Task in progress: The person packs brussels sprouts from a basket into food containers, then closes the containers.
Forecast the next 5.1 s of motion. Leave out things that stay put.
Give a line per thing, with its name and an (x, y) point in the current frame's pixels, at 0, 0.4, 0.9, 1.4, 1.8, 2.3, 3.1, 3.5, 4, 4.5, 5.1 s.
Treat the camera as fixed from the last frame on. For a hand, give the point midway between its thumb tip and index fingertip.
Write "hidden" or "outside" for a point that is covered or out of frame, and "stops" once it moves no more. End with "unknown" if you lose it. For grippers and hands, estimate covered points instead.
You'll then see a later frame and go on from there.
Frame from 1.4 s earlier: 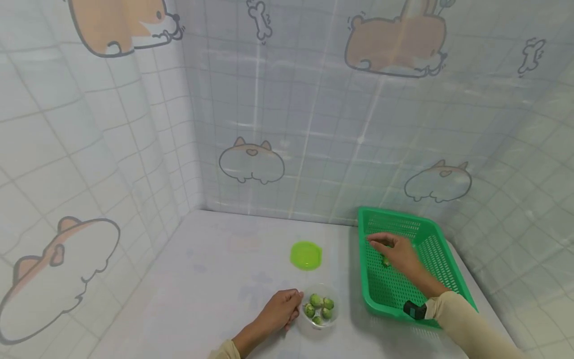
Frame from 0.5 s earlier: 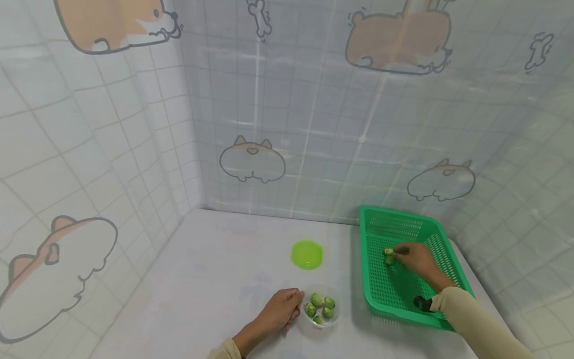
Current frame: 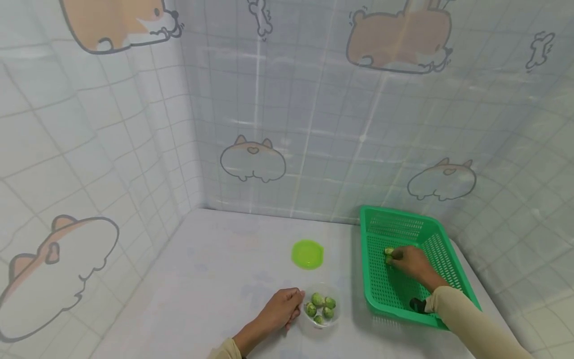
green brussels sprout: (388, 260) (389, 261) (389, 259) (389, 259) (387, 256) (384, 256) (375, 253) (361, 256) (339, 272) (323, 288) (314, 313)
right hand: (383, 261) (384, 262) (383, 263) (383, 261) (380, 259) (379, 258) (372, 254) (359, 259) (334, 275) (317, 292) (306, 319)

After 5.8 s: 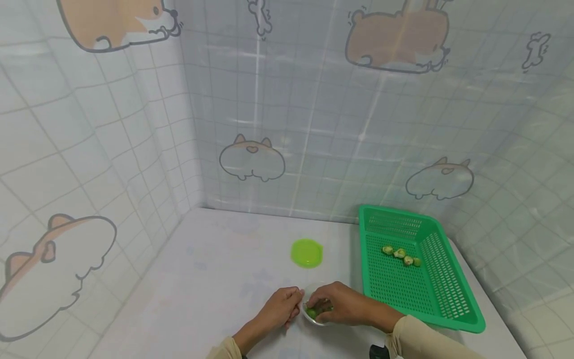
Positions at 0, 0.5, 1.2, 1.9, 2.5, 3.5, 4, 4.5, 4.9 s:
right hand: (305, 320) (307, 315) (310, 307) (319, 291) (343, 263) (380, 245) stops

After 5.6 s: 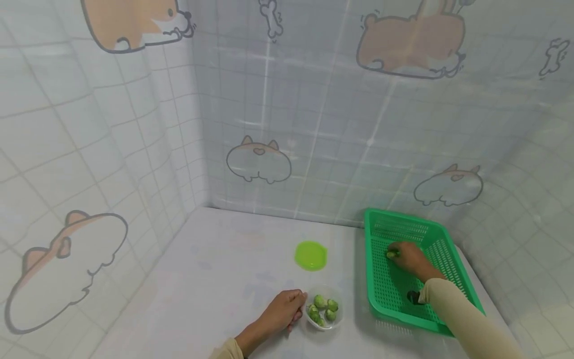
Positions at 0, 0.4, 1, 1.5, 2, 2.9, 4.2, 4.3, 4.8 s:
pale green brussels sprout: (391, 254) (391, 254) (393, 254) (389, 257) (386, 257) (373, 263) (331, 305) (329, 309) (326, 317)
right hand: (383, 256) (383, 256) (386, 256) (381, 258) (379, 259) (364, 264) (321, 309) (319, 312) (316, 323)

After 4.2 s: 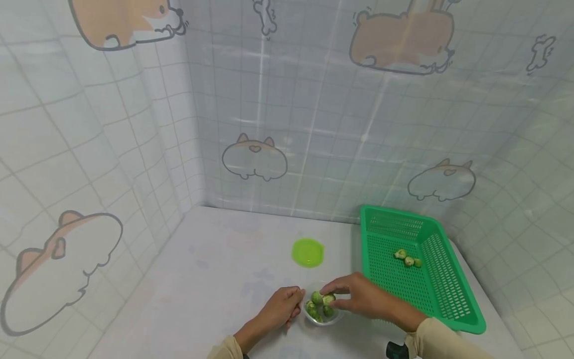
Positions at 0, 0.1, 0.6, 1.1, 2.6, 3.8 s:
pale green brussels sprout: (328, 299) (327, 303) (323, 312) (324, 315) stops
right hand: (318, 304) (316, 307) (313, 318) (312, 320) (314, 308) (371, 250)

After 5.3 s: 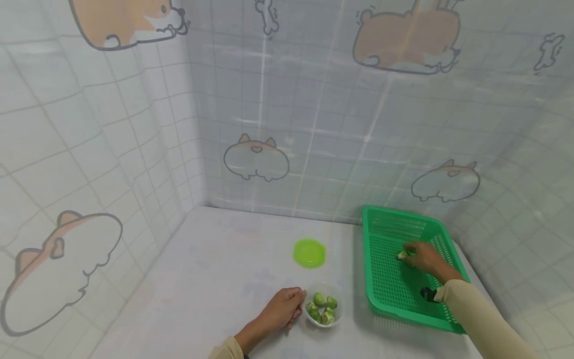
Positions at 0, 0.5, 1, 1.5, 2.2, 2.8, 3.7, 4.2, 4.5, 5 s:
pale green brussels sprout: (402, 255) (402, 255) (403, 254) (400, 251) (388, 246) (378, 251) (338, 276) (321, 290) (318, 296) (315, 299)
right hand: (398, 254) (401, 256) (400, 256) (396, 253) (383, 248) (373, 254) (331, 278) (314, 293) (310, 298) (305, 302)

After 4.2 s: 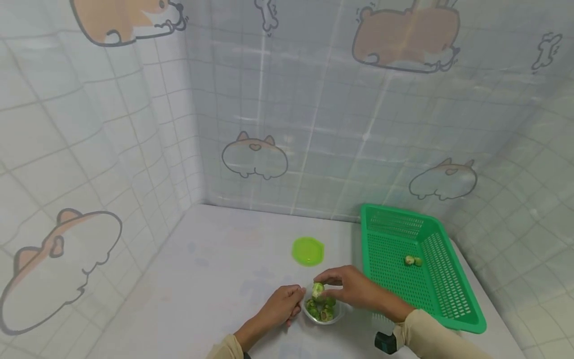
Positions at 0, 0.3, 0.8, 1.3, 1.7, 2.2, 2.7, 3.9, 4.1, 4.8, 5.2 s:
pale green brussels sprout: (317, 289) (314, 295) (311, 299) stops
right hand: (310, 292) (306, 297) (301, 301) (302, 302) (303, 302) (307, 295) (327, 274) (396, 248) (401, 249) (402, 257) (399, 260)

